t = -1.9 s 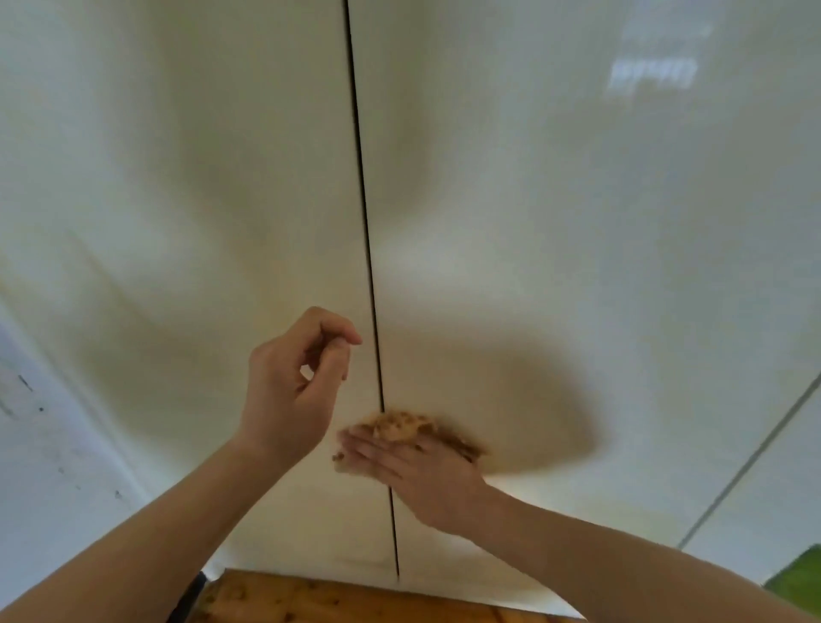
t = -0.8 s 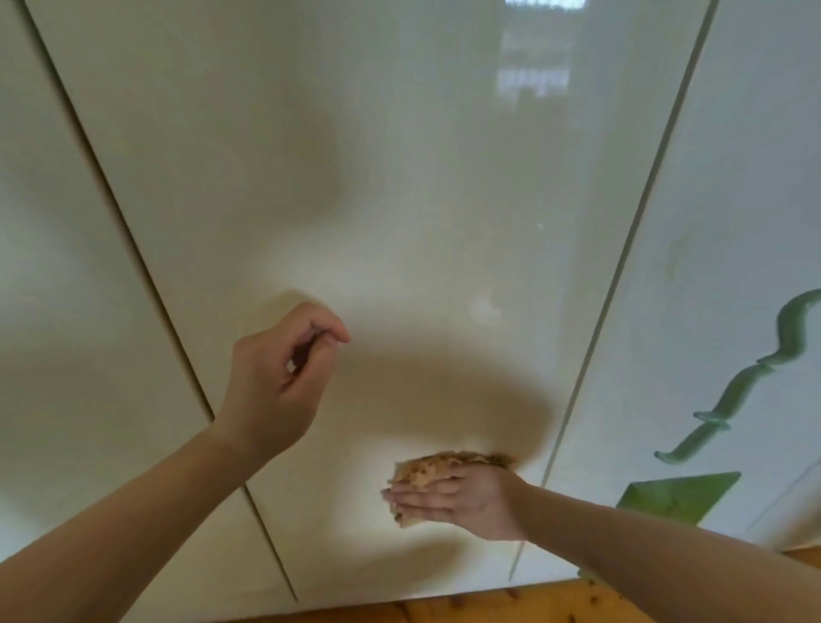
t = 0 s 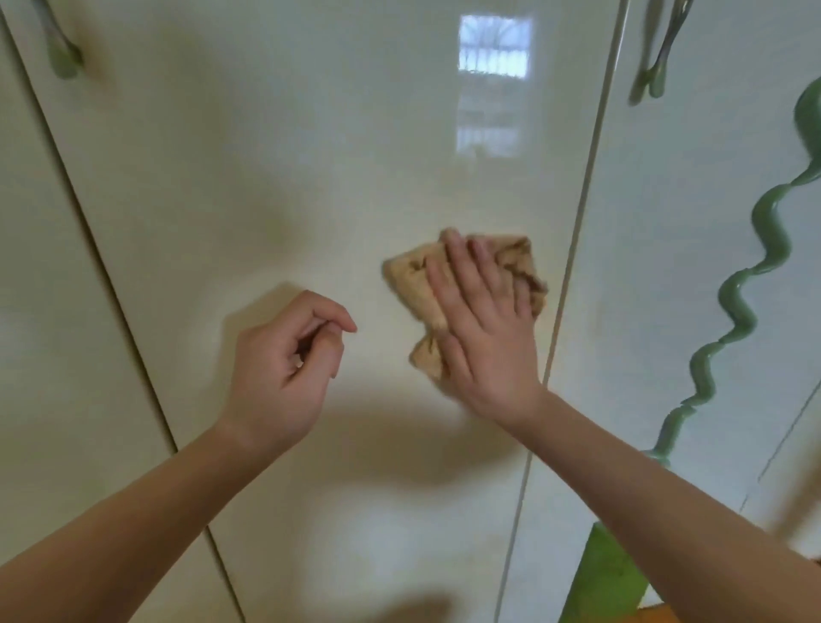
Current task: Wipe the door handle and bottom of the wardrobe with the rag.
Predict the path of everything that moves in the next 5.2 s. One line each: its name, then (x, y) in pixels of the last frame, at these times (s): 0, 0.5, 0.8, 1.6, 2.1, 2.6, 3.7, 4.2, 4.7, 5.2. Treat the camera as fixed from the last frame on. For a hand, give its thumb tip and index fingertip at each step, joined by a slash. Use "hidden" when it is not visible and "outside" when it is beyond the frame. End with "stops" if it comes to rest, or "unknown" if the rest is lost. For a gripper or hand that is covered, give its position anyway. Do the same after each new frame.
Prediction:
tan ribbed rag: (464, 293) (355, 375) (406, 78) outside outside outside outside outside outside outside
left hand: (329, 329)/(349, 336) (183, 379)/(206, 383) (33, 300)/(54, 308) unknown
right hand: (439, 321)/(438, 251) (377, 421)/(307, 388) (391, 97)/outside outside outside outside outside outside outside outside

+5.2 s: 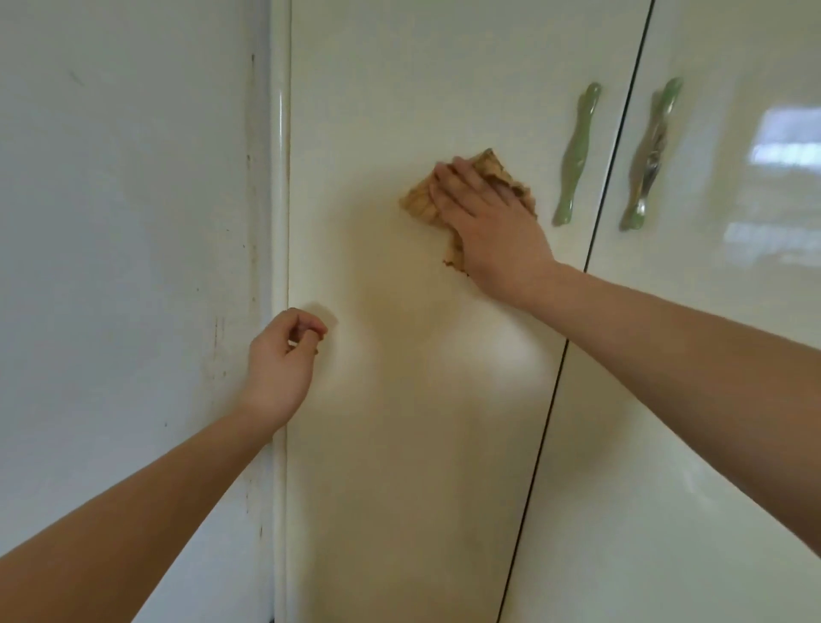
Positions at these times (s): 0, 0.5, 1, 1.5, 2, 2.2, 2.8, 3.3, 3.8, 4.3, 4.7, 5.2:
tan ribbed rag: (470, 206) (477, 489) (497, 335) (410, 394) (539, 589) (582, 450) (525, 496) outside (504, 532) (533, 428) (565, 364) (639, 270)
left hand: (308, 333)/(325, 332) (354, 398)/(370, 399) (339, 406)/(359, 406) (302, 452)/(319, 452) (351, 514)/(369, 519) (411, 472)/(431, 476) (449, 478)/(466, 481) (439, 564)/(453, 566) (481, 484)/(498, 488) (542, 395)/(534, 397) (562, 335)/(569, 284) (655, 242)/(626, 248)
right hand: (466, 241)/(438, 183) (481, 529)/(445, 500) (506, 370)/(467, 326) (401, 422)/(365, 391) (552, 621)/(509, 590) (598, 488)/(546, 445) (545, 530)/(501, 489) outside (516, 554)/(481, 538) (560, 415)/(529, 399) (600, 324)/(589, 316) (659, 181)/(617, 183)

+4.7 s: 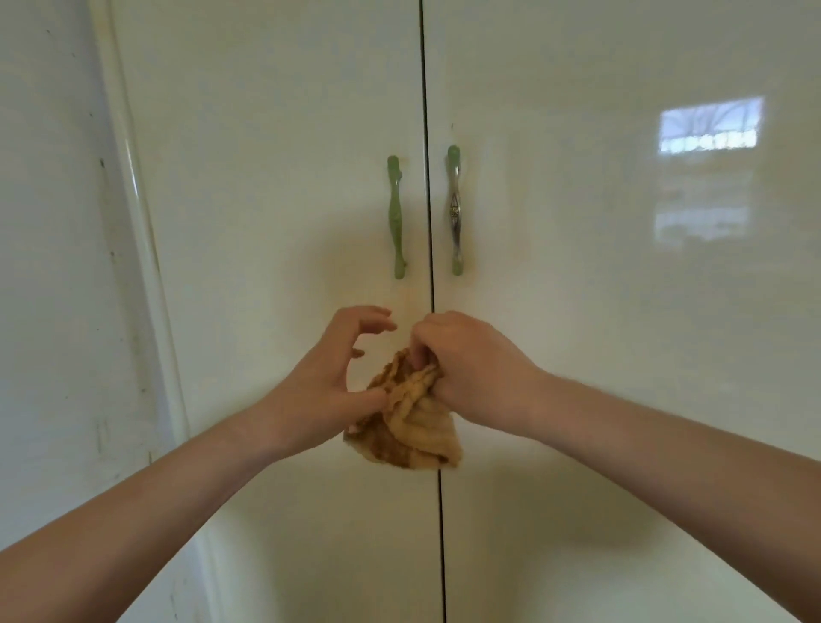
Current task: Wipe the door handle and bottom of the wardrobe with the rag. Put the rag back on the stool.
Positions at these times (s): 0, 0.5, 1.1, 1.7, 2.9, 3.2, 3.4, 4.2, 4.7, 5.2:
tan ribbed rag: (405, 417) (424, 328) outside outside outside outside outside outside outside outside
left hand: (390, 393)/(398, 340) (425, 303)/(429, 303) outside outside outside outside outside outside outside outside
right hand: (437, 371)/(419, 367) (436, 242)/(402, 249) outside outside outside outside outside unknown

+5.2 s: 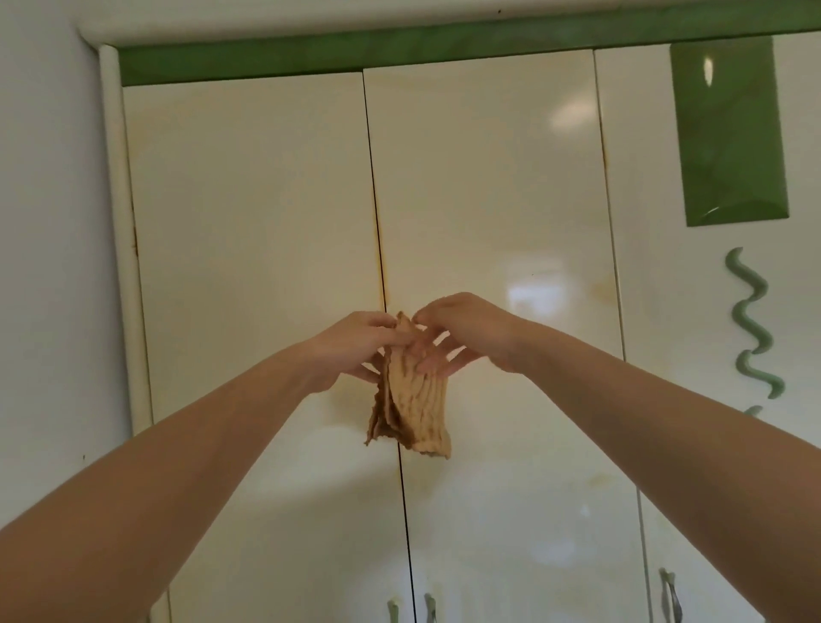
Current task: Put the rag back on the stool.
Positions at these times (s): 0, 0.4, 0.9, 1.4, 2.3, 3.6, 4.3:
tan ribbed rag: (410, 389) (373, 374) (357, 375) (386, 371) hidden hidden hidden
left hand: (416, 337)/(414, 346) (350, 323)/(361, 320) (304, 342)/(310, 337) (319, 331)/(335, 339) unknown
right hand: (422, 322)/(414, 334) (428, 352)/(421, 356) (396, 311)/(391, 324) (415, 299)/(400, 311) unknown

